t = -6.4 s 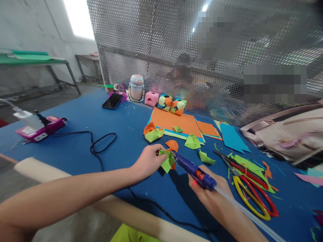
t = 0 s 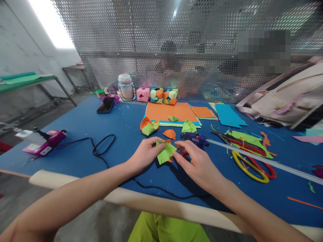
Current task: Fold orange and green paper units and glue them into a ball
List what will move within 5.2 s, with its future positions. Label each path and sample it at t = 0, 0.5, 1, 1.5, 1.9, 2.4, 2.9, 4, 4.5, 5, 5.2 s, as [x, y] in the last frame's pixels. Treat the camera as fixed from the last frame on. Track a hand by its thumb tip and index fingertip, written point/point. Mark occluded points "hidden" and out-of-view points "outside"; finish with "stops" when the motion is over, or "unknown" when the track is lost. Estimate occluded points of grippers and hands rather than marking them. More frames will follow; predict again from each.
blue hot glue gun: [197, 140] [198, 141] [196, 156] [191, 159] [192, 160] [192, 160] [191, 161] [192, 161] [198, 156] [198, 142] [199, 144]
left hand: [168, 144]/[169, 146] [166, 142]/[167, 145] [164, 143]/[163, 147] [164, 144]/[165, 149] [163, 146]/[165, 150] [163, 145]/[165, 149] [164, 145]/[164, 150] [164, 145]/[165, 149] [162, 143]/[163, 146] stops
right hand: [176, 153]/[173, 150] [192, 146]/[196, 149] [188, 159]/[190, 155] [187, 162]/[189, 163] [187, 162]/[189, 164] [188, 162]/[191, 166] [188, 163]/[190, 165] [188, 164]/[190, 165] [191, 159]/[194, 163] [193, 144]/[194, 148] [199, 151]/[208, 155]

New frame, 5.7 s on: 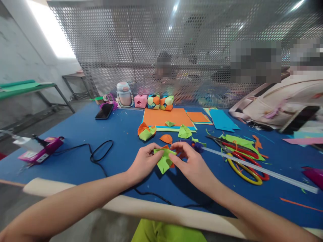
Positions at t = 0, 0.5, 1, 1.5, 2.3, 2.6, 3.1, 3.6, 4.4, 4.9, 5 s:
blue hot glue gun: [197, 147] [197, 147] [197, 147] [197, 147] [197, 147] [197, 147] [197, 147] [193, 148] [188, 164] stops
green paper unit with orange corners: [165, 160] [168, 162] [165, 165] [167, 169] [168, 160] [168, 160] [164, 156] [162, 153] [165, 156] stops
left hand: [165, 151]/[164, 155] [168, 153]/[166, 156] [168, 155]/[167, 158] [168, 160]/[168, 161] [162, 160]/[159, 160] [167, 158]/[165, 153] [165, 150]/[165, 154] [163, 147]/[161, 152] [165, 149]/[162, 156] stops
right hand: [170, 155]/[170, 150] [172, 154]/[171, 155] [175, 159]/[168, 162] [172, 159]/[171, 164] [172, 157]/[169, 154] [175, 154]/[174, 157] [180, 162]/[180, 163] [188, 153]/[189, 154] [183, 166]/[186, 170] stops

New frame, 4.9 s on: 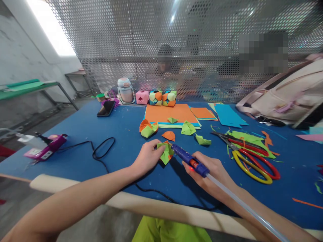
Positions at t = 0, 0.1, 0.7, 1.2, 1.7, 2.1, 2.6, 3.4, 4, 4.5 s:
blue hot glue gun: [192, 161] [191, 162] [191, 162] [195, 160] [196, 150] [197, 144] stops
green paper unit with orange corners: [167, 153] [166, 153] [166, 153] [166, 152] [165, 150] [168, 153] [168, 159] [168, 159] [168, 163] [168, 163]
left hand: [166, 146]/[163, 153] [165, 146]/[163, 153] [165, 146]/[163, 153] [165, 145]/[163, 152] [165, 144]/[162, 150] [167, 146]/[165, 152] [171, 150]/[171, 155] [167, 151]/[168, 153] [168, 153]/[170, 156] [168, 152]/[170, 156]

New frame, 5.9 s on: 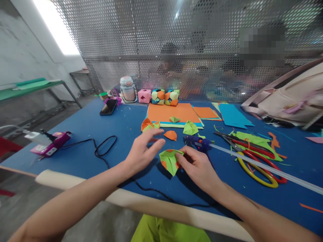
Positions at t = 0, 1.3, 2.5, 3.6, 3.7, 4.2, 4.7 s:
green paper unit with orange corners: [171, 161] [168, 163] [168, 167] stops
domed orange folded paper unit: [146, 124] [150, 129] [156, 154] [142, 147] [142, 148] [153, 144] [140, 138]
green folded paper unit: [151, 127] [143, 127] [153, 142] [146, 135] [145, 135] [154, 133] [140, 128]
left hand: [163, 140]/[165, 133] [145, 123]/[146, 123] [160, 130]/[161, 134] [146, 123]/[150, 127] [146, 123]/[150, 126] [154, 149]/[158, 134] [141, 142]/[146, 128]
right hand: [176, 153]/[178, 163] [175, 160]/[173, 153] [171, 169]/[161, 151] [153, 150]/[149, 152] [152, 150]/[149, 152] [178, 146]/[171, 143] [172, 164]/[170, 156]

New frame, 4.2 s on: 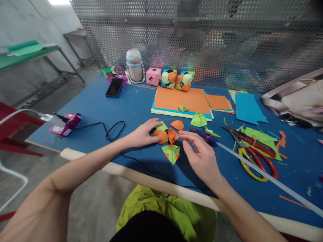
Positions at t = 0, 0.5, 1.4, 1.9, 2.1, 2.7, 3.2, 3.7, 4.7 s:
open orange folded paper unit: [173, 136] [173, 136] [168, 131] [174, 147] [173, 147] [177, 153] [175, 142] [177, 142] [174, 144]
domed orange folded paper unit: [161, 136] [149, 130] [146, 129] stops
green folded paper unit: [162, 126] [148, 120] stops
left hand: [161, 140]/[165, 126] [149, 132]/[154, 118] [168, 128]/[167, 127] [175, 144]/[176, 140] [174, 142]/[176, 141] [177, 142]/[177, 146] [172, 137]/[170, 138] [175, 138]/[170, 139] [176, 141]/[175, 137]
right hand: [185, 142]/[178, 139] [176, 155]/[175, 146] [180, 154]/[179, 145] [182, 144]/[177, 146] [180, 143]/[176, 145] [184, 146]/[178, 144] [182, 147]/[183, 138] [183, 144]/[182, 142] [182, 144]/[181, 141]

